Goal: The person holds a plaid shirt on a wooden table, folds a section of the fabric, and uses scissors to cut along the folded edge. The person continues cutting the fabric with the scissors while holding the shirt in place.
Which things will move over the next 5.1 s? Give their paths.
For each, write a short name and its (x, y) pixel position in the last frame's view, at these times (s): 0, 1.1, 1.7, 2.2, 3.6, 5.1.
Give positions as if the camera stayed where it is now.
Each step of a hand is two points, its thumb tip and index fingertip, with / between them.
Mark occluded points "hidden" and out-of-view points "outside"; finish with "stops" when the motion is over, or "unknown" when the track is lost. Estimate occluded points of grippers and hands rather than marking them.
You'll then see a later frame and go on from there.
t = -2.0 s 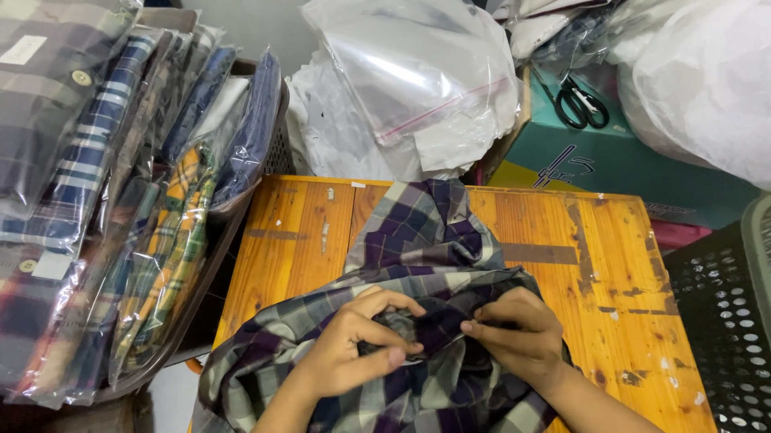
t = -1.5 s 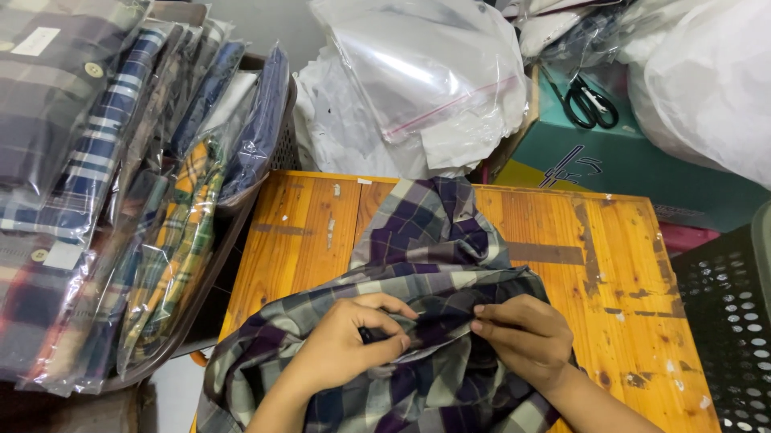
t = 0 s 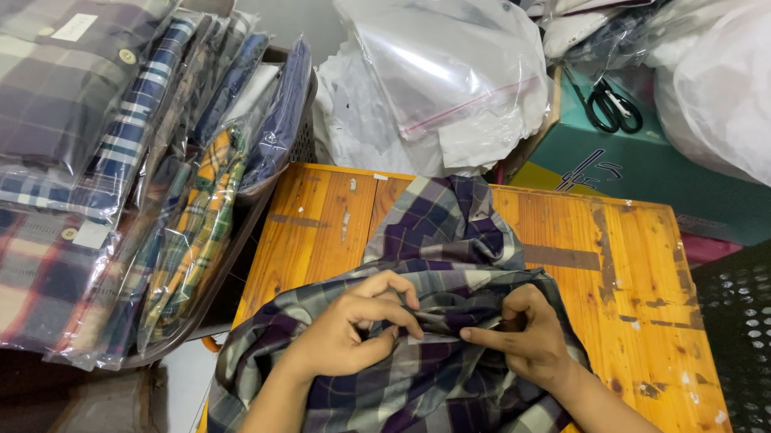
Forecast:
purple and grey plaid shirt: (416, 321) (417, 320) (417, 321) (420, 322) (431, 296) (426, 311)
black-handled scissors: (605, 97) (605, 97) (605, 97) (605, 97) (605, 97) (598, 223)
left hand: (394, 332)/(420, 338) (411, 350)/(433, 341) (446, 357)/(439, 349) (460, 365)/(452, 326) (438, 316)/(436, 307) (437, 314)/(436, 302)
right hand: (497, 322)/(466, 329) (469, 356)/(462, 337) (480, 341)/(480, 342) (478, 343)/(486, 337) (551, 207)/(538, 199) (673, 249)/(620, 291)

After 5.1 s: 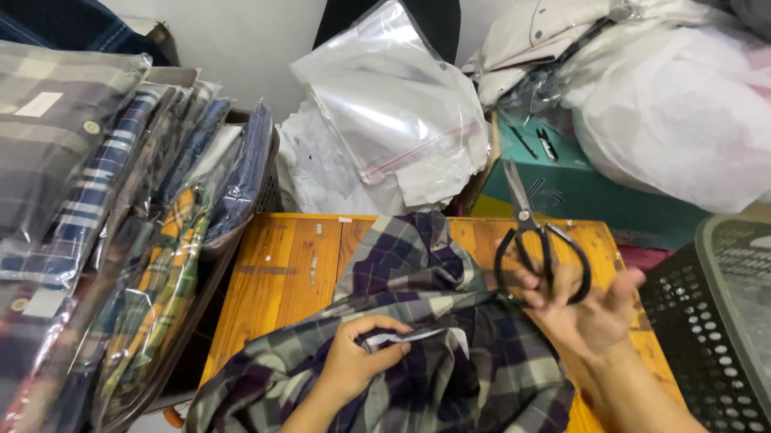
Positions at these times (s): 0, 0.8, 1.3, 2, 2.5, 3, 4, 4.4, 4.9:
purple and grey plaid shirt: (398, 343) (387, 353) (390, 352) (390, 352) (386, 353) (378, 359) (372, 363) stops
black-handled scissors: (534, 241) (508, 347) (503, 355) (499, 361) (495, 363) (478, 352) (450, 356) (452, 359) (445, 357)
left hand: (408, 344)/(406, 333) (400, 366)/(409, 368) (407, 365)/(416, 371) (406, 394)/(400, 364) (432, 365)/(436, 362) (403, 375)/(408, 363) (401, 374)/(399, 362) (400, 375)/(403, 364) (399, 379)/(406, 369)
right hand: (601, 258)/(565, 301) (469, 354)/(493, 329) (461, 346)/(493, 340) (467, 354)/(496, 346) (460, 363)/(486, 349) (485, 409)/(460, 331) (469, 406)/(450, 356) (465, 409)/(455, 357) (452, 394)/(466, 365)

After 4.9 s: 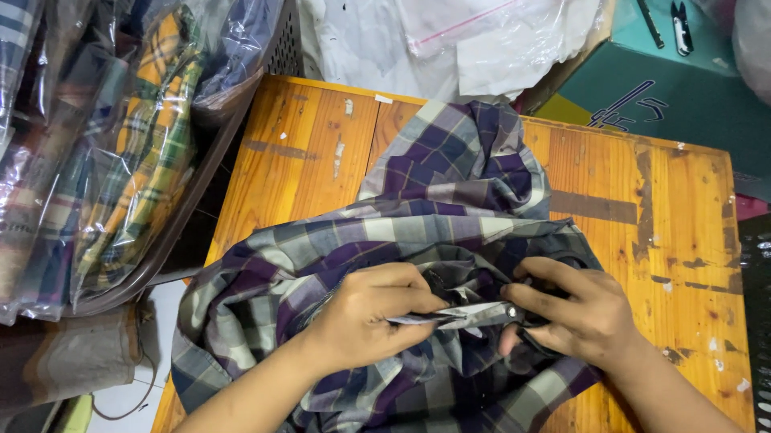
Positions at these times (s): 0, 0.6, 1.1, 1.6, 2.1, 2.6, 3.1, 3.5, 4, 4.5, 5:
black-handled scissors: (518, 314) (523, 322) (522, 318) (519, 319) (516, 317) (510, 317) (509, 319) (506, 319) (500, 319) (496, 319) (492, 320)
right hand: (497, 340)/(521, 310) (537, 338)/(522, 299) (538, 338)/(521, 296) (503, 342)/(513, 296) (496, 341)/(512, 297) (485, 351)/(503, 297) (484, 358)/(497, 296) (493, 343)/(496, 302) (481, 356)/(488, 301) (479, 358)/(484, 302) (472, 364)/(479, 301)

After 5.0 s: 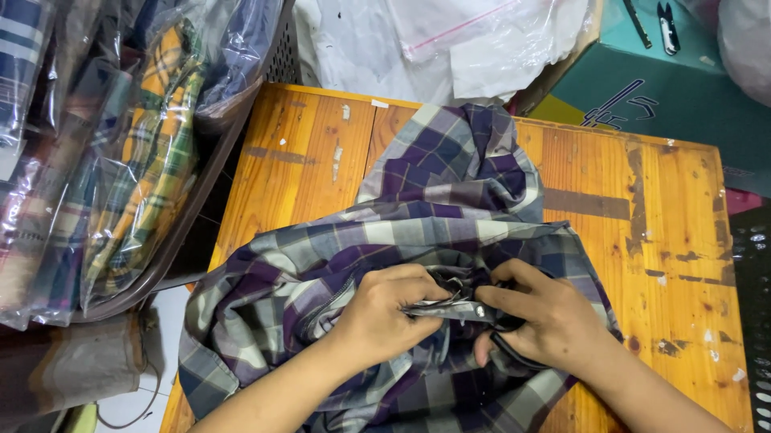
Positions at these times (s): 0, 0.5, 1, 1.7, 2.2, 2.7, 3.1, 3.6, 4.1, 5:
black-handled scissors: (489, 315) (488, 315) (518, 299) (520, 303) (516, 309) (522, 311) (527, 314) (528, 311) (532, 297) (533, 288)
left hand: (437, 311)/(451, 298) (439, 311)/(453, 295) (437, 302)/(402, 254) (419, 303)/(424, 280) (424, 315)/(434, 302) (432, 318)/(431, 298) (426, 315)/(443, 310) (419, 312)/(435, 315) (416, 296)/(432, 298) (409, 292)/(432, 300)
right hand: (471, 358)/(477, 297) (470, 357)/(474, 300) (496, 341)/(501, 287) (499, 350)/(500, 292) (493, 353)/(501, 295) (510, 329)/(519, 290) (529, 325)/(525, 292) (500, 338)/(520, 288) (499, 316)/(528, 277) (517, 304)/(526, 273)

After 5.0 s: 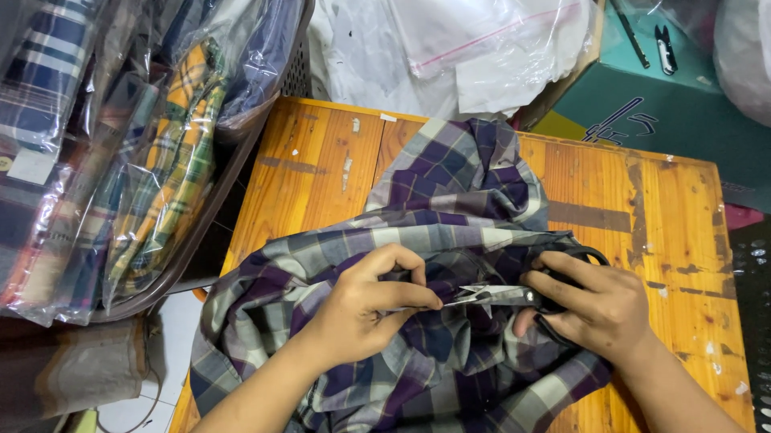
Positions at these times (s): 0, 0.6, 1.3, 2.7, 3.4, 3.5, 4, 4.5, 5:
black-handled scissors: (536, 297) (530, 305) (531, 307) (522, 306) (520, 307) (519, 306) (517, 309) (515, 310) (510, 311)
left hand: (416, 298)/(438, 305) (424, 305)/(444, 312) (432, 309)/(444, 311) (444, 311)/(447, 299) (445, 311)/(447, 301) (444, 310)/(447, 300) (445, 312)/(448, 303) stops
right hand: (520, 312)/(529, 282) (540, 320)/(527, 286) (540, 322)/(531, 288) (510, 354)/(507, 289) (510, 359)/(503, 293) (509, 356)/(502, 294) (509, 362)/(500, 297) (508, 361)/(498, 301) (497, 360)/(492, 302)

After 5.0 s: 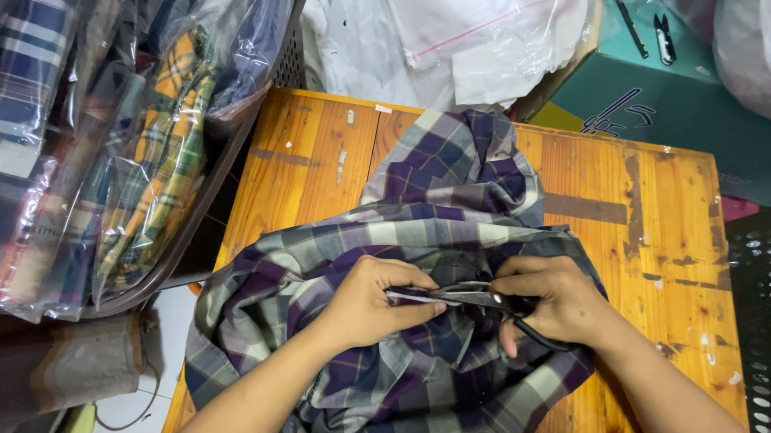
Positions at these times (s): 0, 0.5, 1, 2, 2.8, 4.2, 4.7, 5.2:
black-handled scissors: (506, 304) (503, 308) (502, 311) (498, 309) (547, 285) (553, 225) (534, 273) (506, 292)
left hand: (444, 308)/(444, 297) (446, 315)/(443, 305) (447, 318)/(444, 310) (444, 309)/(441, 306) (439, 302)/(436, 290) (417, 352)/(420, 350) (395, 264)/(399, 259) (407, 262)/(409, 262)
right hand: (493, 353)/(488, 295) (489, 362)/(489, 296) (484, 364)/(493, 298) (483, 356)/(486, 295) (548, 346)/(521, 280) (515, 235)/(530, 230) (488, 299)/(520, 275) (458, 320)/(483, 292)

